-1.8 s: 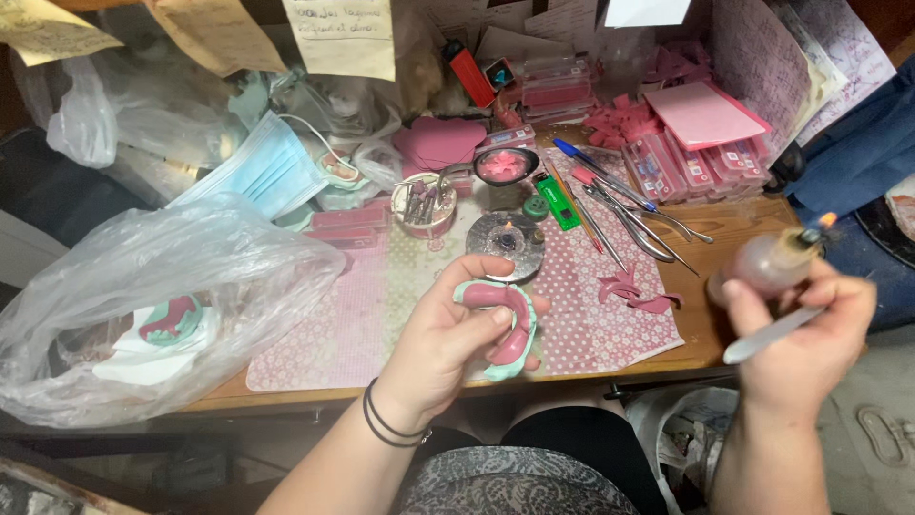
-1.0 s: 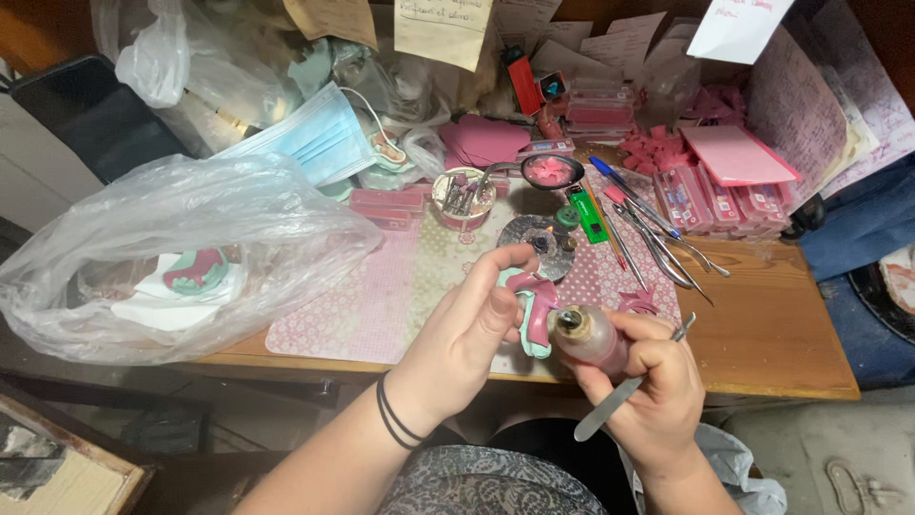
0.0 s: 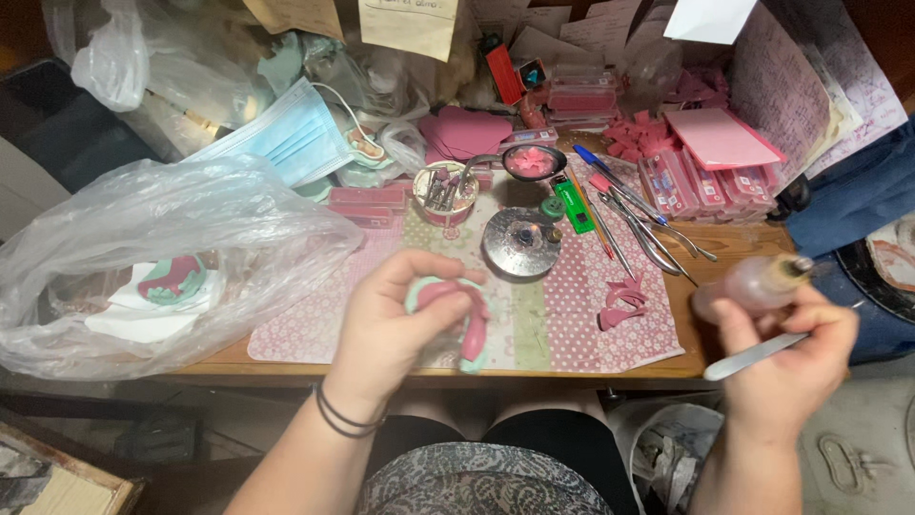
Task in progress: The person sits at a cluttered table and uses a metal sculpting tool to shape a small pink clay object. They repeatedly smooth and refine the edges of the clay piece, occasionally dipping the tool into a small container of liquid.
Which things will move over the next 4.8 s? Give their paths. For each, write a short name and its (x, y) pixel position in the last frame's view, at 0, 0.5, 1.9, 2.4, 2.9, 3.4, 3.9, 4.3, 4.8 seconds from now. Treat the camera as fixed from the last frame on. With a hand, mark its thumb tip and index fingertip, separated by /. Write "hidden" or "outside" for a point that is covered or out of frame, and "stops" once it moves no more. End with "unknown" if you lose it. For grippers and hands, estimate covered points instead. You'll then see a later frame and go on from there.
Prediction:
green dental cast with pink wax: (455, 318) (452, 319) (492, 308) (497, 318) (497, 314) (496, 317) (498, 314) stops
plastic alcohol torch bottle: (751, 288) (743, 270) stops
metal sculpting tool: (772, 348) (768, 377) (565, 394) (571, 392) (550, 397) (548, 400) (543, 402) (539, 402) (532, 395)
left hand: (466, 302)/(457, 282) (466, 306)/(472, 285) (504, 298)/(494, 277) (513, 342)/(499, 305) (508, 320)/(520, 300) (509, 320)/(521, 303) (503, 317)/(517, 299) (502, 314)/(514, 297) (503, 312)/(512, 294)
right hand: (720, 302)/(791, 327) (753, 324)/(789, 362) (532, 355)/(544, 344) (537, 355)/(554, 356) (520, 374)/(538, 374) (517, 363)/(534, 369) (514, 355)/(529, 363) (511, 354)/(524, 363) (504, 342)/(512, 346)

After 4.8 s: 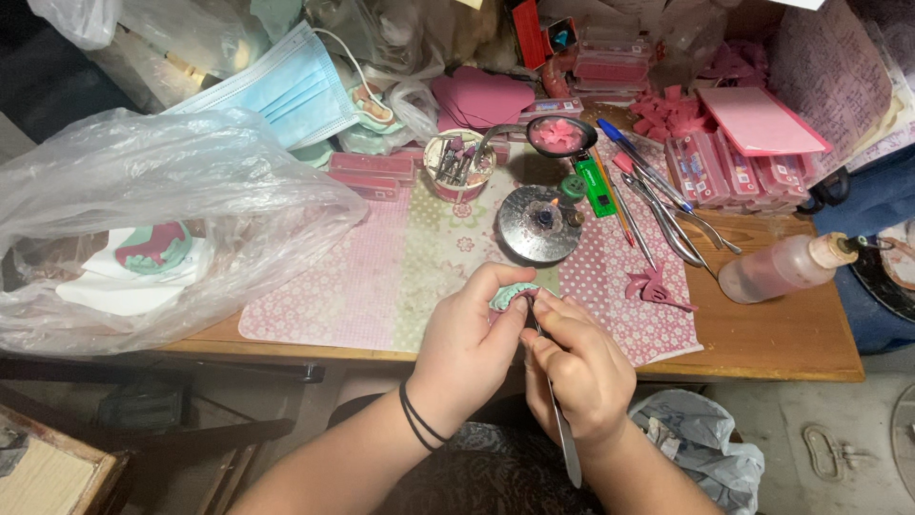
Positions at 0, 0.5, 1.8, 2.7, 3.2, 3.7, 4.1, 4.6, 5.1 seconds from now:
green dental cast with pink wax: (515, 299) (513, 301) (516, 303) (518, 305) (517, 304) (517, 308) (517, 315) stops
metal sculpting tool: (553, 396) (588, 415) (577, 404) (596, 398) (587, 403) (597, 403) (601, 406) (594, 409) (605, 403)
left hand: (521, 302)/(531, 282) (521, 306)/(535, 288) (524, 311)/(535, 290) (526, 314)/(542, 299) (520, 315)/(540, 297) (526, 315)/(542, 306) (521, 331)/(548, 314) stops
right hand: (525, 337)/(533, 342) (544, 349)/(549, 351) (531, 340)/(554, 359) (541, 346)/(565, 364) (533, 340)/(554, 361) (542, 349)/(555, 360) (536, 355)/(564, 371) (532, 354)/(558, 373) (537, 361)/(563, 372)

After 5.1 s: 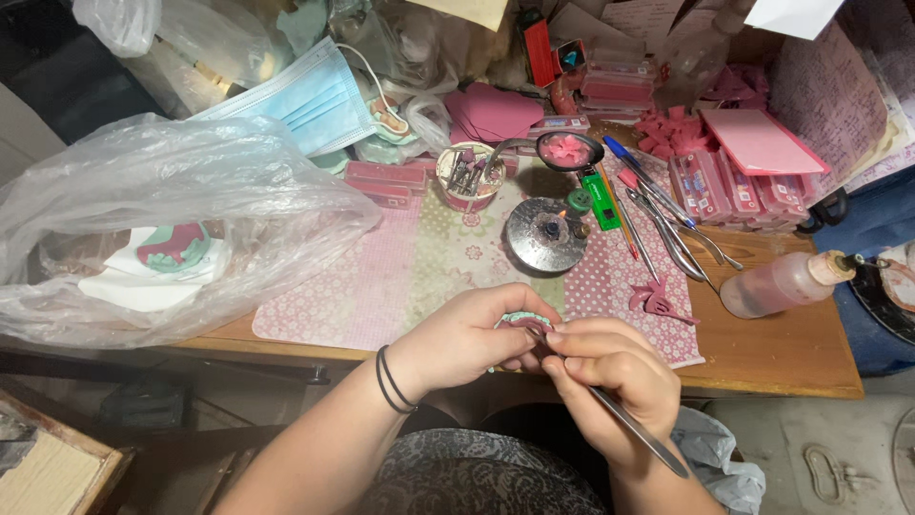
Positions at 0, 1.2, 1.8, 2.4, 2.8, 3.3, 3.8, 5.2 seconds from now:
metal sculpting tool: (612, 406) (620, 402) (618, 395) (596, 408) (588, 411) (597, 418) (615, 409) (580, 374)
right hand: (545, 364)/(571, 375) (545, 365)/(572, 373) (544, 358)/(573, 369) (539, 374)/(562, 383) (531, 366)/(553, 374) (535, 366)/(547, 368) (546, 368)/(562, 375) (543, 316)/(573, 335)

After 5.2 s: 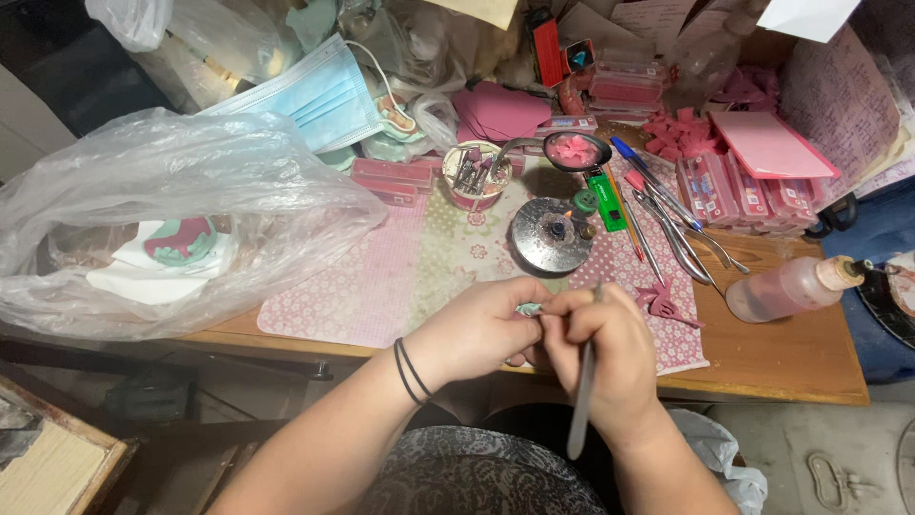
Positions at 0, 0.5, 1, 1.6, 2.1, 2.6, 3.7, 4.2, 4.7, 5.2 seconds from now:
green dental cast with pink wax: (529, 310) (542, 324) (538, 324) (478, 277) (491, 266) (482, 269) stops
metal sculpting tool: (586, 375) (771, 455) outside (703, 376) (877, 511) (687, 368) outside (624, 416) (572, 364) (572, 362)
small pink wax strip: hidden hidden hidden hidden hidden hidden hidden (551, 347) (497, 314) (498, 309)
left hand: (534, 329)/(555, 319) (539, 321)/(555, 310) (547, 322)/(557, 313) (485, 277)/(489, 253) (497, 262)/(490, 260) (635, 393)/(570, 387) (635, 340)/(625, 342) (546, 365)/(521, 363) (497, 347)/(488, 320) (482, 321)/(476, 333)
right hand: (549, 316)/(580, 335) (729, 366)/(791, 397) (841, 456)/(858, 483) (682, 324)/(708, 343) (851, 469)/(866, 484) (682, 306)/(704, 334) (825, 465)/(829, 495) (579, 360)/(614, 386) (520, 323)/(556, 336) (534, 323)/(558, 329)

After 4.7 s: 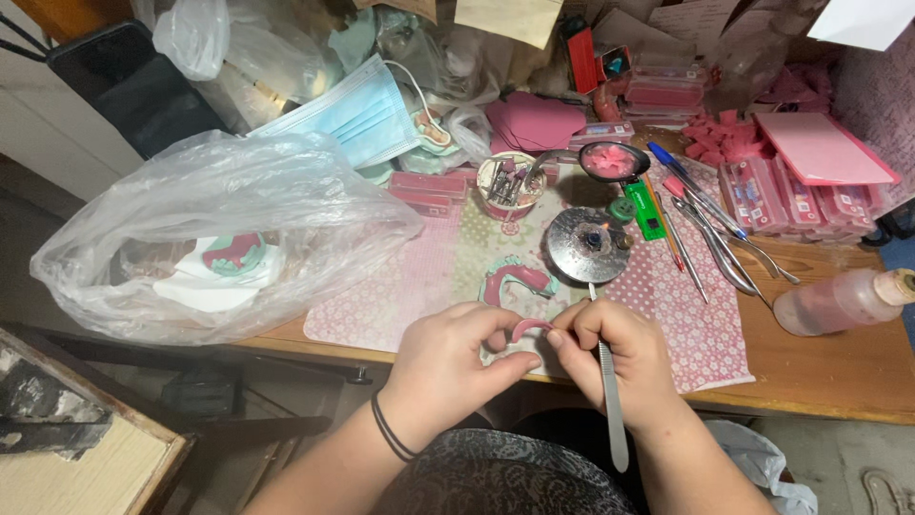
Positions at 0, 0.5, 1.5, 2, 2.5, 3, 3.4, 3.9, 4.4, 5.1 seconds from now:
green dental cast with pink wax: (515, 279) (515, 279) (570, 314) (630, 313) stops
metal sculpting tool: (608, 379) (608, 376) (675, 283) (664, 302) (670, 299) (674, 338) (686, 368) (682, 378) (854, 513) (700, 433)
small pink wax strip: (530, 326) (531, 320) (608, 233) (599, 242) (607, 236) (603, 273) (601, 297) (622, 320) (635, 320) (625, 342)
left hand: (530, 359)/(521, 332) (515, 333)/(510, 344) (539, 355)/(534, 300) (586, 253)/(559, 256) (586, 237)/(574, 249) (585, 289)/(577, 291) (603, 306)/(597, 301) (619, 314)/(610, 322) (633, 326)/(635, 317) (621, 353)/(580, 342)
right hand: (554, 336)/(591, 350) (568, 336)/(593, 342) (635, 247)/(680, 255) (614, 256)/(660, 272) (644, 240)/(675, 270) (617, 282)/(665, 302) (614, 314)/(667, 328) (621, 319)/(665, 333) (793, 407)/(846, 452) (656, 361)/(707, 394)

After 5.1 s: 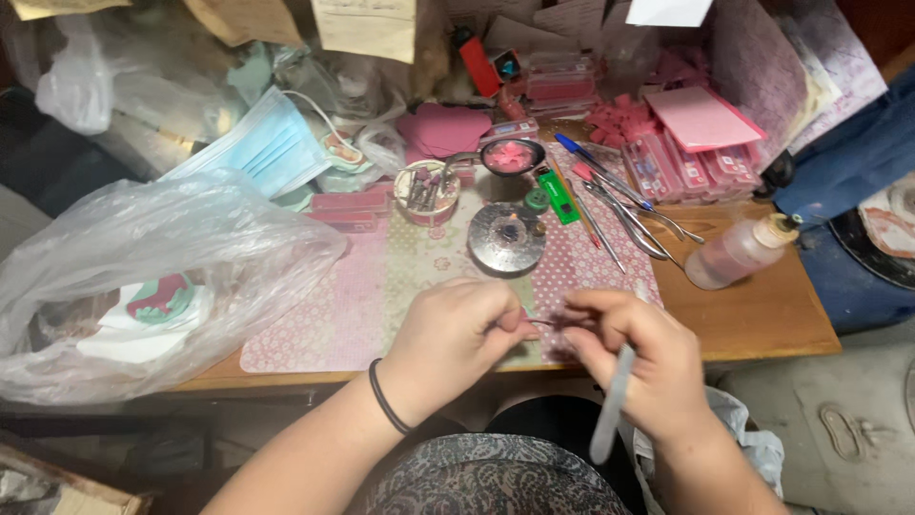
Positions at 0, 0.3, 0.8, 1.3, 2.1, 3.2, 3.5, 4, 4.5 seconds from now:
green dental cast with pink wax: (476, 290) (476, 290) (476, 290) (476, 290) (476, 290) (454, 280) (455, 281) hidden hidden
metal sculpting tool: (616, 393) (585, 312) (584, 260) (584, 268) (533, 350) (512, 335) (508, 337) (530, 331) (563, 346)
small pink wax strip: (540, 322) (511, 272) (517, 223) (501, 216) (491, 302) (496, 298) (493, 297) (501, 299) (519, 309)
left hand: (539, 333)/(498, 328) (495, 284)/(475, 292) (475, 243)/(468, 237) (482, 217)/(477, 227) (457, 289)/(457, 280) (480, 297)/(478, 282) (481, 298)/(480, 282) (489, 299)/(498, 292) (507, 303)/(503, 307)
right hand: (571, 334)/(617, 356) (528, 271)/(570, 279) (532, 232)/(573, 237) (542, 226)/(575, 245) (505, 308)/(535, 325) (499, 304)/(522, 317) (501, 305)/(515, 321) (502, 304)/(534, 304) (527, 313)/(565, 310)

